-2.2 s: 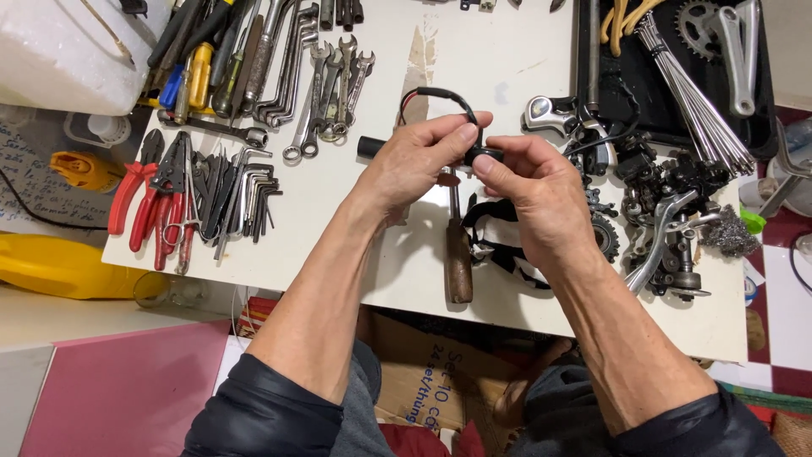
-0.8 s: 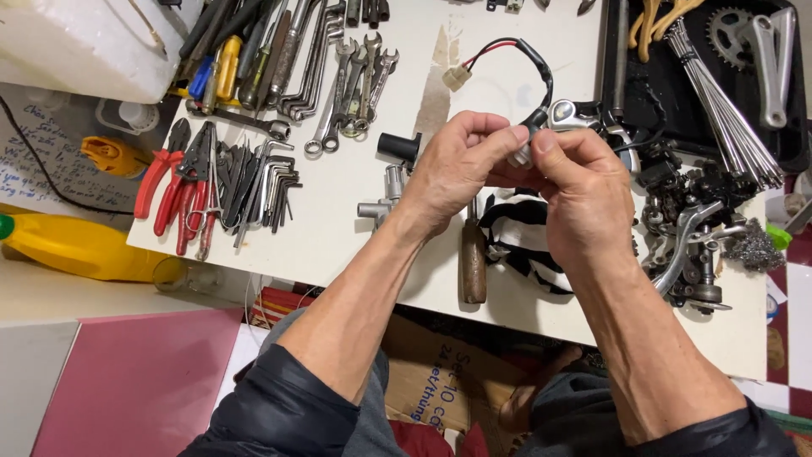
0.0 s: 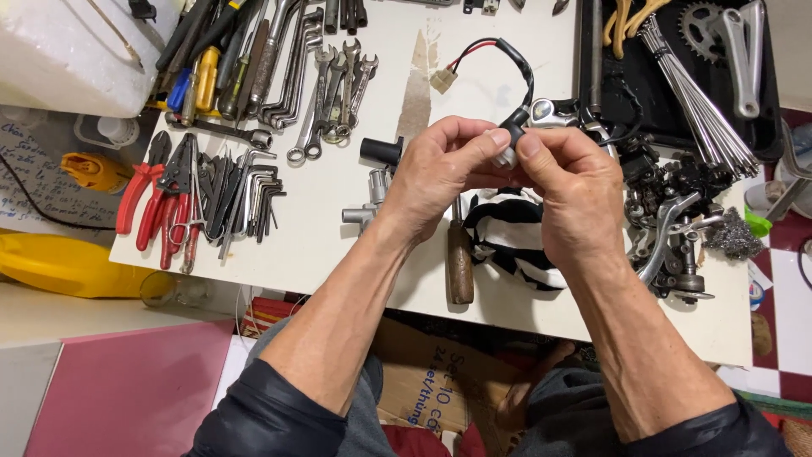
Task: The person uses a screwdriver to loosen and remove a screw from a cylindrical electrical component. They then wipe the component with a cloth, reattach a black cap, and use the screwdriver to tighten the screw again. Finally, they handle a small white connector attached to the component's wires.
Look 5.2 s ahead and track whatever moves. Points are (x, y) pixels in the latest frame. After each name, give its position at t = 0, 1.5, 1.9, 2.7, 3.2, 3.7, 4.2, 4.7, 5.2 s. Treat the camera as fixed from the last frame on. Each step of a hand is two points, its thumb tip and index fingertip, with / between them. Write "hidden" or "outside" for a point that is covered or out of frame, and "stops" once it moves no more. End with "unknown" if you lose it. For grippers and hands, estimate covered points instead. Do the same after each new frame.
black and white cylindrical switch with wires and connector: (510, 140) (531, 155) (518, 142) (533, 145) (532, 140) (532, 146) (534, 144) (540, 141) (544, 156)
left hand: (505, 132)/(497, 134) (516, 143)/(521, 145) (503, 126)/(506, 132) (515, 132)/(514, 133) (547, 153)/(519, 144) (556, 161)/(522, 149) (543, 146)/(531, 153) (545, 141)/(534, 143) (558, 191)/(537, 148)
right hand: (523, 136)/(520, 139) (547, 130)/(544, 141) (530, 161)/(543, 134) (554, 153)/(550, 132) (561, 155)/(553, 135) (554, 158)/(552, 138) (551, 166)/(558, 138) (557, 162)/(561, 141) (558, 153)/(542, 147)

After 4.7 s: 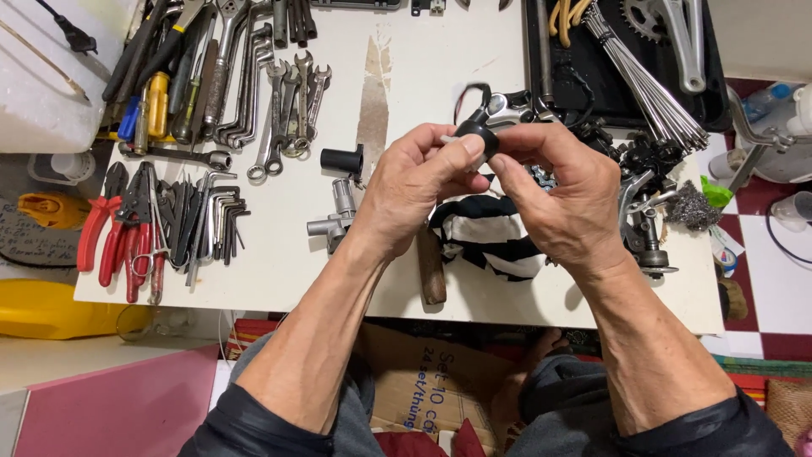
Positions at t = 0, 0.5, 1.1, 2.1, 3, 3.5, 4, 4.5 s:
black and white cylindrical switch with wires and connector: (476, 138) (484, 153) (495, 155) (497, 156) (489, 160) (491, 162) (481, 164) (500, 216)
left hand: (477, 139)/(474, 141) (500, 185)/(477, 146) (507, 186)/(487, 146) (507, 189)/(484, 153) (491, 182)/(473, 151) (497, 190)/(477, 158) (496, 194)/(475, 151) (492, 252)/(495, 213)
right hand: (495, 157)/(494, 136) (496, 148)/(483, 143) (526, 137)/(512, 150) (521, 134)/(507, 125) (531, 130)/(513, 123) (515, 151)/(506, 135) (508, 142)/(503, 135) (540, 111)/(533, 110)

